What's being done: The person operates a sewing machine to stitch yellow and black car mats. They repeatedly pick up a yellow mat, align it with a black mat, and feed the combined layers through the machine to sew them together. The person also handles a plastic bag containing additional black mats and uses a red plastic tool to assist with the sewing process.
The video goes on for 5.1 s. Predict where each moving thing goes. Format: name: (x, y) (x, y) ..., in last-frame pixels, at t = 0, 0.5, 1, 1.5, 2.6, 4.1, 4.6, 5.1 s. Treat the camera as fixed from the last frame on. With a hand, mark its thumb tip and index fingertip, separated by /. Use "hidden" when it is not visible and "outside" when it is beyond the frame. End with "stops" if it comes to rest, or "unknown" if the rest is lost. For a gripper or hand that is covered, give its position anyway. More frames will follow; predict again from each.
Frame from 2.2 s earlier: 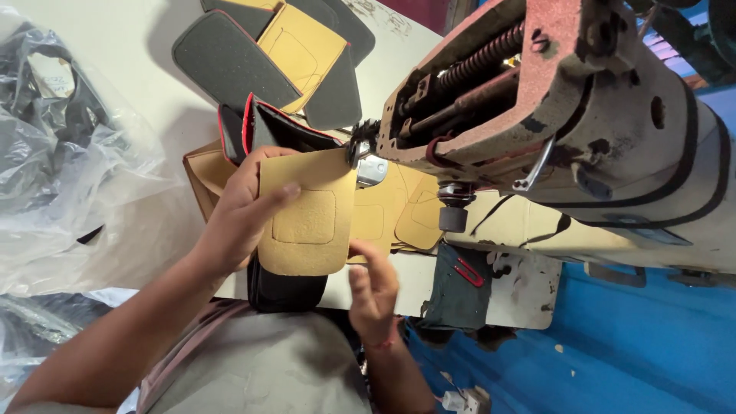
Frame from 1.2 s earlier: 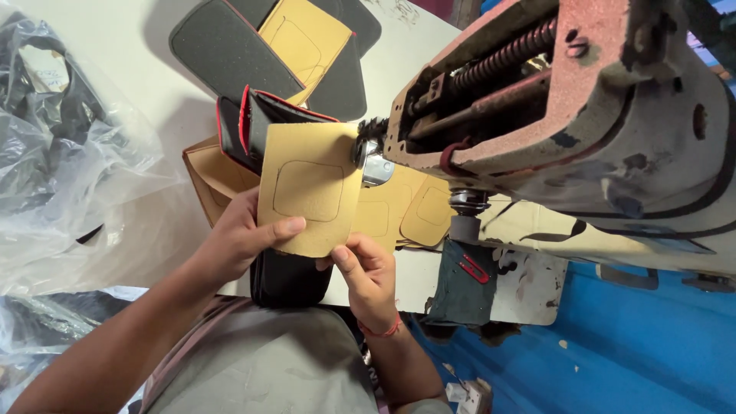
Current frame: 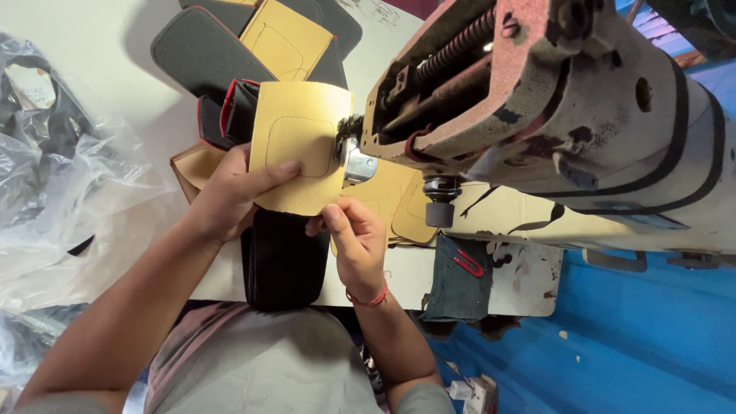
yellow mat with black backing: (300, 147) (300, 133) (284, 129) (271, 145) (277, 164) (274, 171) (280, 178) (292, 181)
left hand: (292, 165)/(305, 151) (294, 151)/(307, 134) (287, 150)/(296, 134) (279, 168)/(284, 150) (290, 186)/(295, 179) (288, 197)/(328, 227) (305, 211)/(338, 211) (331, 237)/(357, 233)
right hand: (332, 210)/(319, 216) (310, 263)/(308, 257) (312, 262)/(311, 257) (316, 259)/(314, 254) (319, 257)/(317, 252) (321, 259)/(323, 248) (322, 256)/(327, 252) (328, 260)/(332, 241)

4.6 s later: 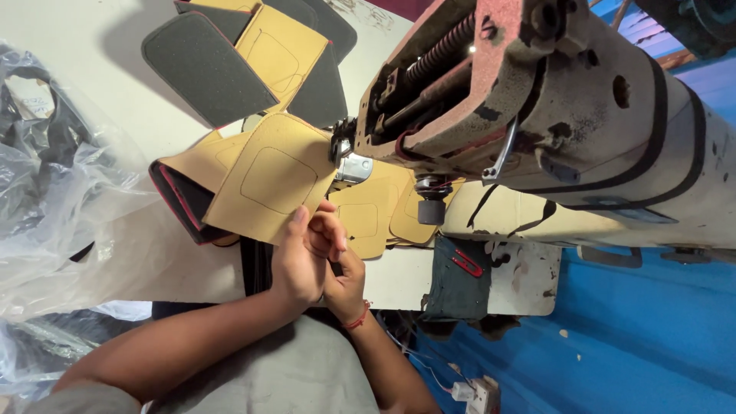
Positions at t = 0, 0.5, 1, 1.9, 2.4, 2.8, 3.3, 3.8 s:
yellow mat with black backing: (274, 178) (283, 180) (287, 176) (292, 159) (297, 124) (298, 114) (285, 144) (285, 144)
left hand: (298, 210)/(331, 210) (323, 235)/(349, 231) (269, 212)/(256, 163) (286, 194)/(266, 155) (292, 152)/(273, 110) (291, 141)/(274, 99) (274, 178)/(252, 152) (285, 256)/(280, 212)
right hand: (317, 256)/(322, 252) (323, 260)/(327, 241) (326, 238)/(310, 229) (333, 215)/(321, 218) (497, 242)/(519, 236) (539, 251)/(576, 247) (534, 247)/(571, 247) (352, 228)/(389, 193)

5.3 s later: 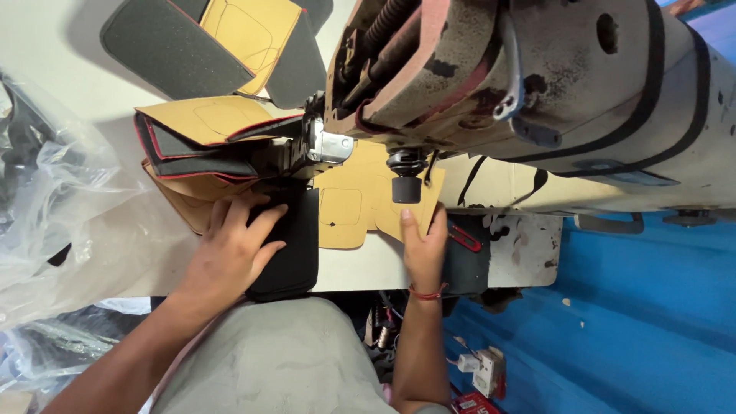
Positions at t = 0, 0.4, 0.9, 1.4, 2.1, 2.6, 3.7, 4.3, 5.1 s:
yellow mat with red underside: (409, 205) (379, 210) (403, 208) (316, 254) (299, 238) (296, 232) (284, 242) (290, 250) (266, 219)
black mat: (284, 243) (300, 248) (290, 246) (305, 204) (323, 179) hidden hidden hidden hidden
left hand: (279, 248)/(281, 208) (289, 261)/(280, 214) (285, 248)/(279, 245) (289, 228)/(302, 206) (276, 224)/(295, 203) (272, 226)/(290, 202) (259, 229)/(281, 205) (263, 226)/(290, 212) (252, 193)/(255, 172)
right hand: (407, 211)/(415, 199) (397, 236)/(391, 210) (407, 216)/(404, 208) (356, 264)/(352, 246) (326, 261)/(344, 218) (326, 257)/(343, 211) (326, 249)/(334, 220) (335, 244)/(328, 238) (318, 206)/(315, 215)

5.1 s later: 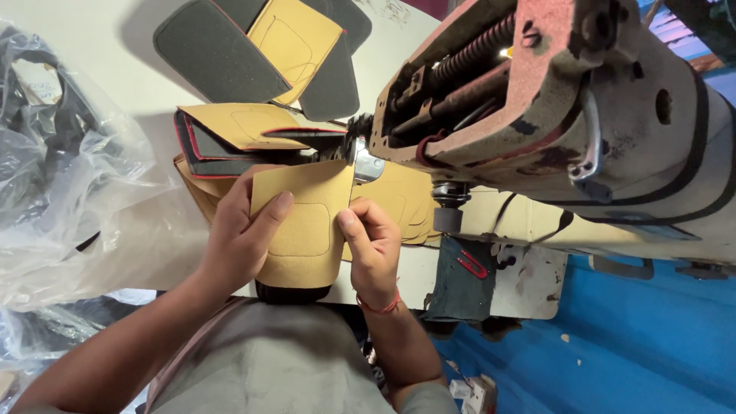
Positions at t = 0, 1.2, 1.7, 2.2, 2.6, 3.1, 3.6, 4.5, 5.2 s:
yellow mat with red underside: (300, 225) (303, 220) (301, 222) (300, 215) (299, 213) (302, 211) (302, 206) stops
left hand: (284, 198)/(287, 178) (293, 197)/(291, 165) (289, 198)/(288, 174) (290, 191)/(284, 167) (290, 188)/(288, 166) (292, 185)/(290, 161) (289, 179)/(291, 154) (288, 236)/(298, 211) (287, 239)/(304, 227)
right hand: (345, 216)/(340, 224) (343, 232)/(354, 202) (346, 226)/(352, 201) (345, 222)/(353, 193) (509, 251)/(529, 243) (551, 248)/(591, 247) (352, 267)/(348, 245) (335, 268)/(323, 262) (333, 268)/(318, 268)

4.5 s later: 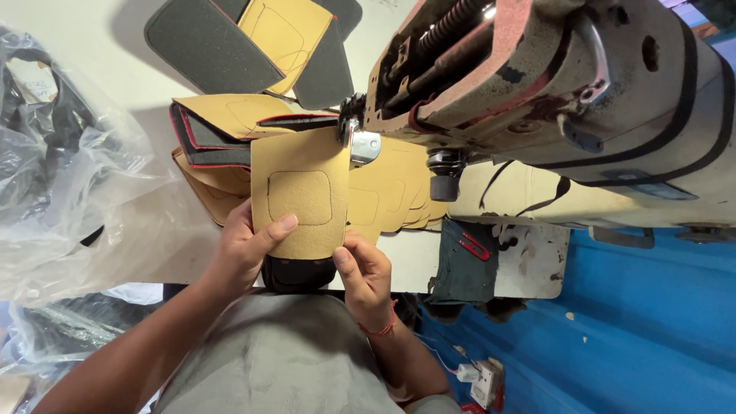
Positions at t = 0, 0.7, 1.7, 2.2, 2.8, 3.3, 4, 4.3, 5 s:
yellow mat with red underside: (299, 194) (297, 193) (298, 193) (299, 183) (300, 165) (304, 151) (308, 107) (305, 100) (285, 121)
left hand: (289, 221)/(299, 197) (288, 224)/(305, 212) (283, 227)/(298, 205) (285, 213)/(302, 200) (290, 196)/(308, 187) (295, 181)/(311, 173) (302, 135)/(312, 120) (302, 125)/(310, 115) (297, 145)/(302, 144)
right hand: (339, 253)/(326, 247) (336, 252)/(322, 253) (331, 254)/(319, 254) (332, 245)/(319, 245) (336, 226)/(323, 225) (342, 213)/(328, 210) (327, 246)/(323, 242) (313, 253)/(313, 246) (314, 255)/(314, 249)

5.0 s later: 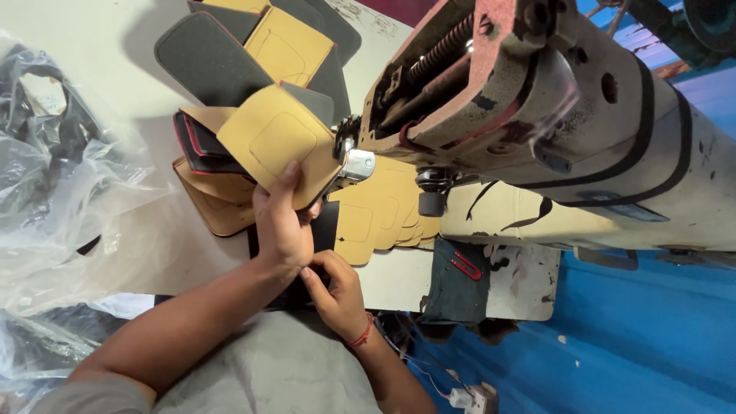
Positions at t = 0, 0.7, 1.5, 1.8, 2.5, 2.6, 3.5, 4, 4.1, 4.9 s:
yellow mat with red underside: (281, 144) (275, 163) (283, 156) (284, 147) (280, 143) (281, 139) (281, 178) (284, 183) (284, 182) (292, 189)
left hand: (291, 166)/(296, 165) (293, 186)/(299, 180) (297, 181)/(304, 175) (296, 168)/(310, 170) (276, 167)/(295, 170) (269, 165)/(290, 167) (290, 217)/(332, 214) (302, 224)/(343, 227) (303, 223)/(343, 226) (263, 196)/(260, 173)
right hand: (305, 271)/(305, 266) (306, 267)/(304, 261) (307, 265)/(306, 260) (307, 265)/(308, 258) (309, 266)/(309, 259) (310, 266)/(309, 259) (313, 274)/(316, 268) (309, 269)/(307, 242) (312, 273)/(307, 248) (325, 246)/(306, 238)

